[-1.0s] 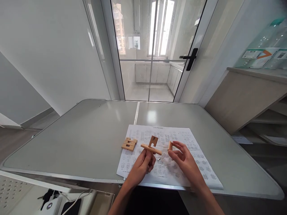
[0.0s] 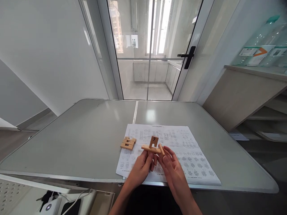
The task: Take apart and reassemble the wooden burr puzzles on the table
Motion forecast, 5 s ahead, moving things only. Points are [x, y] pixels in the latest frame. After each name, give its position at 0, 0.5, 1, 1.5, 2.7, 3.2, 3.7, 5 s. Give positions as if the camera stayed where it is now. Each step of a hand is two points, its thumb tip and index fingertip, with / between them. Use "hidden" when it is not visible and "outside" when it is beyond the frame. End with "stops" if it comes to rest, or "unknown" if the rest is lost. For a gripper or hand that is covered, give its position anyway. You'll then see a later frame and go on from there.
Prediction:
cross-shaped puzzle of flat wooden slats: [152, 148] [159, 155] [171, 140] [182, 131] stops
flat slotted wooden slat: [161, 150] [158, 149] [170, 135] [181, 128] [183, 127] stops
notched wooden puzzle bar: [127, 146] [127, 146] [127, 146] [127, 146] hidden [127, 147] [127, 146] [146, 163]
notched wooden puzzle bar: [128, 143] [128, 143] [128, 143] [128, 143] [131, 143] [128, 143] [128, 143] [151, 162]
notched wooden puzzle bar: [130, 140] [130, 140] [130, 140] [130, 140] [132, 140] [130, 140] [130, 140] [156, 161]
left hand: [154, 153]/[156, 159] [160, 161]/[163, 166] [159, 160]/[165, 159] [159, 161]/[164, 162] [135, 142]/[128, 133] [135, 142]/[122, 134] [135, 142]/[123, 136] [155, 175]/[151, 150]
right hand: [165, 156]/[163, 146] [158, 160]/[163, 147] [171, 142]/[177, 134] [179, 131]/[186, 127] [174, 157]/[174, 149] [175, 156]/[175, 149] [175, 156]/[174, 150] [158, 168]/[156, 154]

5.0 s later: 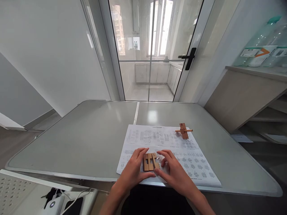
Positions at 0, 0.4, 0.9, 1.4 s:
notched wooden puzzle bar: [146, 162] [143, 160] [144, 156] [147, 159]
notched wooden puzzle bar: [156, 161] [157, 162] [167, 150] [149, 161]
left hand: [154, 175]/[151, 150] [147, 169]/[143, 151] [147, 165]/[143, 147] [152, 167]/[148, 150]
right hand: [157, 168]/[155, 154] [155, 170]/[155, 154] [166, 154]/[165, 143] [155, 165]/[145, 158]

